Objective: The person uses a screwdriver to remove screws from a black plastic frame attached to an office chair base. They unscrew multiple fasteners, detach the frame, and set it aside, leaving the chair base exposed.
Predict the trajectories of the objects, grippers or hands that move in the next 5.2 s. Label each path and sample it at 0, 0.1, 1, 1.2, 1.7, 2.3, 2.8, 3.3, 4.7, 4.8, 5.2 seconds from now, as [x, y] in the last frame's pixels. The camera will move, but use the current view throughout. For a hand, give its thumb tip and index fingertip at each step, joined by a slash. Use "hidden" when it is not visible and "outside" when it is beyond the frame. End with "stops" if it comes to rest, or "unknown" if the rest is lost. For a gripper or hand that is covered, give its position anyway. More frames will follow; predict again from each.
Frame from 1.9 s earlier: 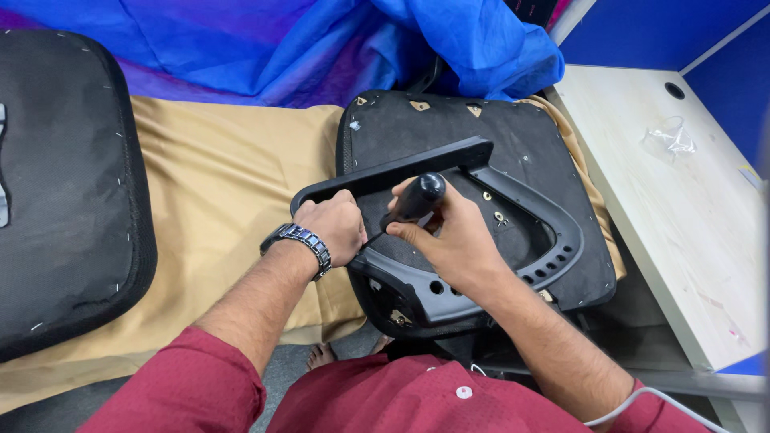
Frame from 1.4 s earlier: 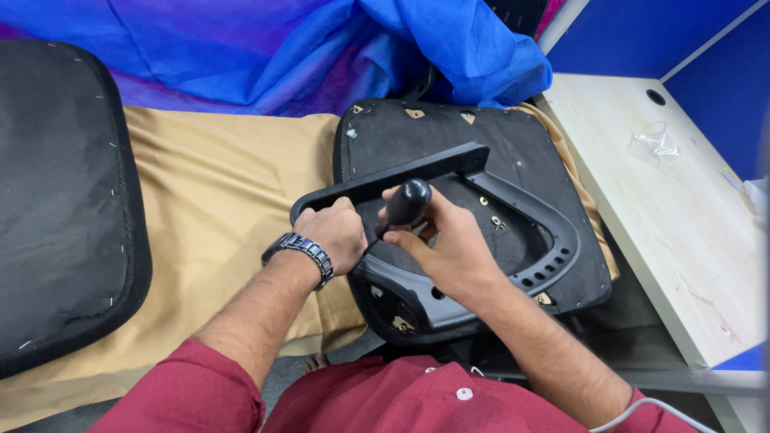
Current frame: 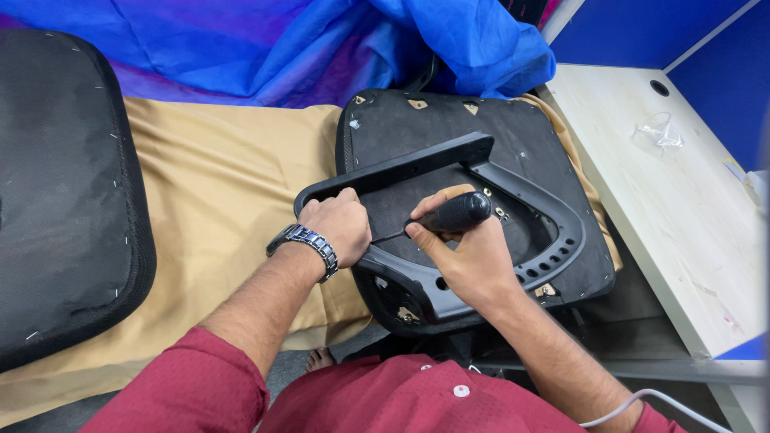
black-handled screwdriver: [440, 219] [439, 220] [424, 228] [411, 232] [412, 219] [417, 215] [402, 227] [448, 234] [429, 258] [429, 258] [461, 238]
left hand: [361, 227]/[353, 230] [359, 226]/[353, 231] [357, 225]/[353, 227] [355, 224]/[353, 230] [358, 227]/[355, 230] [361, 228]/[356, 226] [363, 239]/[356, 234] [357, 225]/[353, 227] [366, 235]/[358, 239] [364, 219]/[355, 221] [362, 235]/[365, 239]
right hand: [409, 230]/[426, 212] [408, 232]/[425, 212] [391, 248]/[410, 216] [383, 251]/[401, 223] [388, 245]/[398, 219] [385, 237]/[391, 218] [372, 244]/[389, 223] [419, 243]/[432, 221] [401, 263]/[408, 246] [401, 265]/[408, 247] [432, 245]/[450, 222]

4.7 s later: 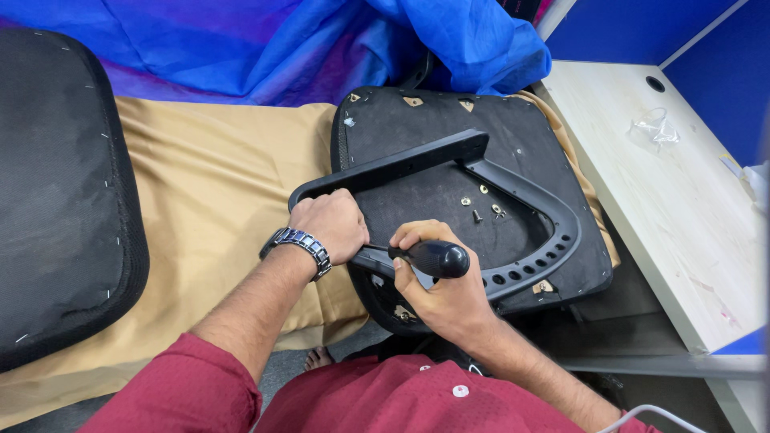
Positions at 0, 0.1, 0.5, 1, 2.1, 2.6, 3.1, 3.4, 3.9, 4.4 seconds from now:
black-handled screwdriver: [423, 256] [423, 257] [456, 236] [461, 242] [524, 241] [499, 242] [501, 239] [494, 217] [456, 201] [439, 192]
black plastic armrest frame: [423, 155] [423, 156] [423, 154] [423, 154] [451, 150] [451, 150] [451, 150] [451, 150] [431, 165] [433, 173]
left hand: [360, 234]/[353, 237] [358, 217]/[350, 219] [356, 233]/[360, 238] [356, 245]/[357, 244] [475, 222]/[468, 222] [464, 217]/[463, 213] [453, 210]/[452, 208] [435, 222]/[435, 219] [314, 212]/[282, 183] [332, 218]/[327, 213]
right hand: [396, 261]/[403, 244] [396, 264]/[403, 245] [427, 244]/[445, 221] [438, 247]/[457, 230] [509, 228]/[513, 228] [484, 228]/[478, 222] [487, 220]/[480, 218] [496, 198]/[479, 210] [456, 188]/[438, 195] [431, 184]/[416, 185]

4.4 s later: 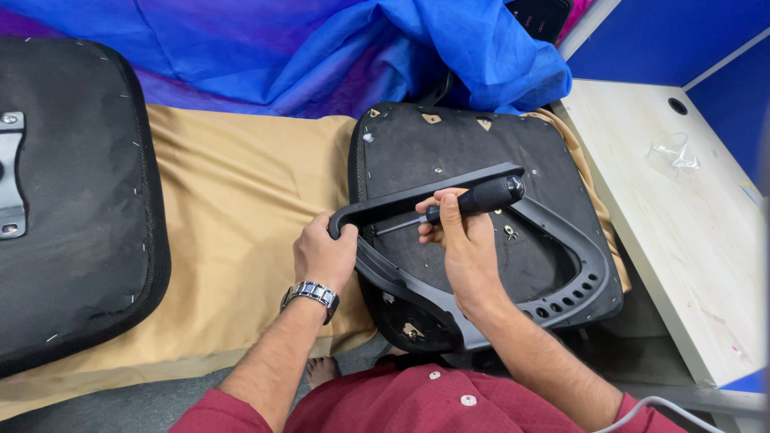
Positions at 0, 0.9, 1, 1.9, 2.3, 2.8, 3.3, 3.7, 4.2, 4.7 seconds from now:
black-handled screwdriver: [460, 206] [492, 229] [490, 229] [441, 191] [440, 189] [442, 189] [442, 188] [427, 185] [392, 160] [383, 160]
black plastic armrest frame: [455, 186] [493, 196] [489, 195] [487, 187] [489, 187] [491, 189] [491, 191] [490, 192] [483, 189] [483, 190]
left hand: [347, 224]/[342, 218] [378, 210]/[372, 201] [374, 209]/[371, 202] [365, 201]/[366, 189] [367, 204]/[372, 192] [371, 205]/[375, 193] [371, 205]/[379, 195] [386, 208]/[392, 195] [374, 204]/[375, 198] [378, 204]/[375, 197]
right hand: [452, 197]/[435, 197] [490, 219]/[473, 217] [487, 219]/[471, 216] [414, 197]/[417, 191] [416, 195]/[418, 187] [418, 196]/[419, 191] [421, 194]/[420, 188] [405, 198]/[413, 186] [374, 185]/[384, 163] [365, 193]/[377, 167]

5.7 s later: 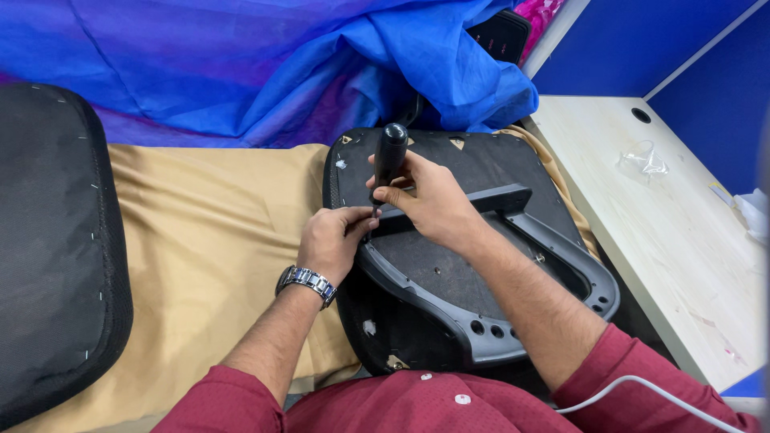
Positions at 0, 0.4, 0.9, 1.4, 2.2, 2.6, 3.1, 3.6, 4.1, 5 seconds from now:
black-handled screwdriver: [385, 171] [386, 173] [389, 175] [389, 172] [387, 174] [391, 176] [398, 173] [394, 173] [369, 173] [400, 173]
left hand: [378, 219]/[377, 212] [379, 219]/[377, 213] [380, 224]/[376, 216] [381, 225]/[369, 221] [382, 223]/[372, 217] [385, 223]/[374, 217] [385, 230]/[375, 223] [381, 226]/[376, 213] [376, 226]/[364, 221] [352, 210]/[365, 208]
right hand: [376, 193]/[373, 161] [379, 195]/[372, 166] [384, 196]/[377, 166] [377, 199]/[378, 168] [366, 212]/[382, 176] [379, 204]/[385, 171] [380, 198]/[396, 170] [375, 201]/[385, 167] [360, 205]/[369, 185] [387, 194]/[389, 168]

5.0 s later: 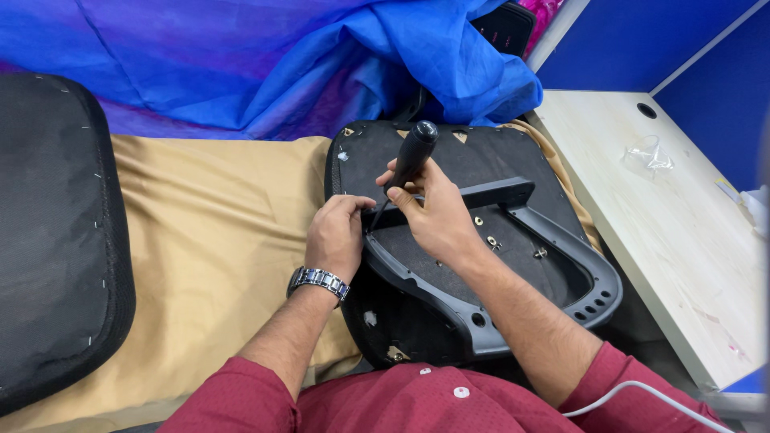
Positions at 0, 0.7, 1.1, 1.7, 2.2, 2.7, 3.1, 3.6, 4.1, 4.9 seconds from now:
black-handled screwdriver: [404, 168] [396, 170] [368, 178] [362, 177] [372, 172] [365, 166] [366, 173] [369, 171] [382, 160] [384, 157]
left hand: [356, 206]/[368, 203] [363, 213]/[367, 203] [373, 224]/[365, 220] [372, 220]/[364, 213] [372, 220]/[367, 209] [378, 219]/[362, 211] [373, 219]/[368, 207] [373, 221]/[367, 204] [371, 215]/[364, 210] [377, 213]/[372, 204]
right hand: [391, 190]/[393, 164] [385, 197]/[382, 174] [363, 208]/[354, 183] [348, 213]/[359, 177] [353, 209]/[362, 176] [360, 203]/[367, 171] [353, 205]/[356, 183] [354, 202]/[362, 182] [369, 195]/[375, 160] [370, 183]/[370, 150]

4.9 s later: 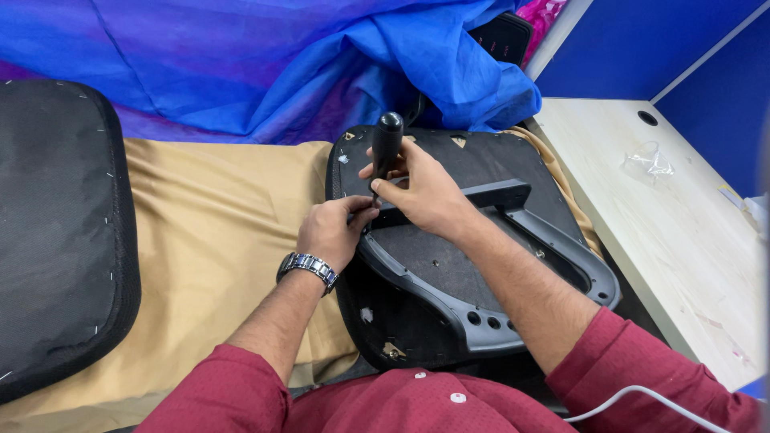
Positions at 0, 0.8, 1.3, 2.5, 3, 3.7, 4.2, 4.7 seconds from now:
black-handled screwdriver: [384, 156] [385, 168] [380, 172] [399, 188] [401, 182] [380, 224] [372, 223] [377, 204]
left hand: [378, 211]/[373, 203] [387, 224]/[366, 217] [387, 224]/[374, 211] [381, 227]/[377, 220] [383, 225]/[371, 222] [347, 214]/[350, 209] stops
right hand: [370, 181]/[369, 150] [370, 199]/[369, 167] [371, 204]/[370, 175] [369, 213]/[370, 171] [377, 212]/[377, 191] [385, 239]/[382, 228] [372, 235]/[372, 219] [371, 221]/[379, 211]

